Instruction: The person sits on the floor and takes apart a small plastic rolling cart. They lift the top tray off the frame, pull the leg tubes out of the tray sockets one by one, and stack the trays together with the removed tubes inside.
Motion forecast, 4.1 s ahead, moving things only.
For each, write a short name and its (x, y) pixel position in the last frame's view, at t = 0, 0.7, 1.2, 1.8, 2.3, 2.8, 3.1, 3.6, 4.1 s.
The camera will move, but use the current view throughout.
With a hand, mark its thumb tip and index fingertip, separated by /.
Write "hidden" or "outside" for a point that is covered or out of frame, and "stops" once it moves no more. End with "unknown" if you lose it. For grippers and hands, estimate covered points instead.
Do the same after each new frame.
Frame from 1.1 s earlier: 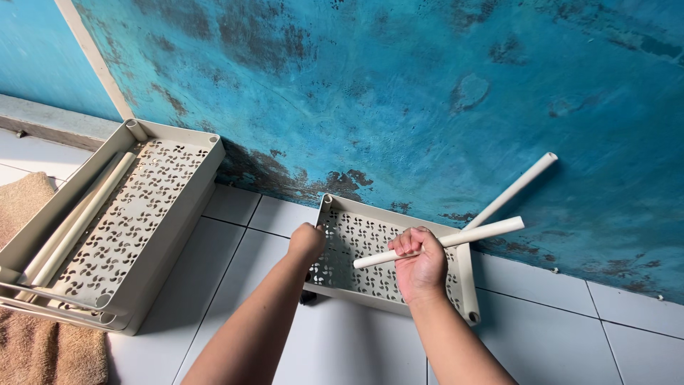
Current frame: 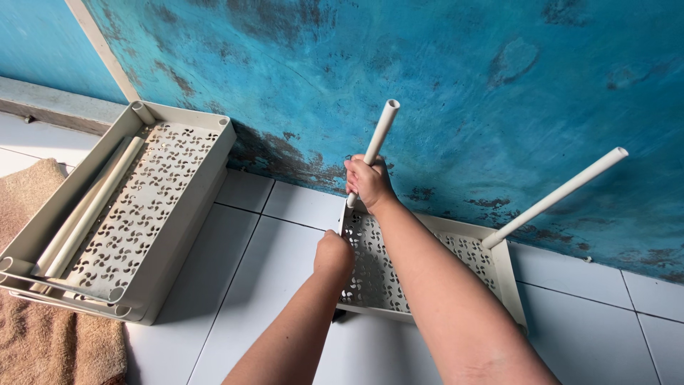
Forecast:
white plastic leg tube: (372, 153) (372, 154) (369, 161) (351, 137) stops
white perforated cart tray with wheels: (430, 267) (435, 265) (431, 268) (428, 268) (400, 246) (402, 245) (404, 250) stops
left hand: (343, 236)/(338, 243) (340, 240)/(339, 242) (346, 242)/(339, 243) (339, 237)/(335, 239) (327, 209)/(320, 219) (329, 196)/(312, 198) (316, 197)/(302, 185) (137, 253)/(116, 230) (6, 279)/outside
right hand: (348, 159)/(358, 175) (350, 164)/(346, 177) (354, 155)/(349, 179) (368, 200)/(379, 184) (494, 264)/(485, 271) (491, 260)/(492, 263) (495, 264)/(503, 250) (413, 250)/(417, 239) (184, 279)/(186, 271)

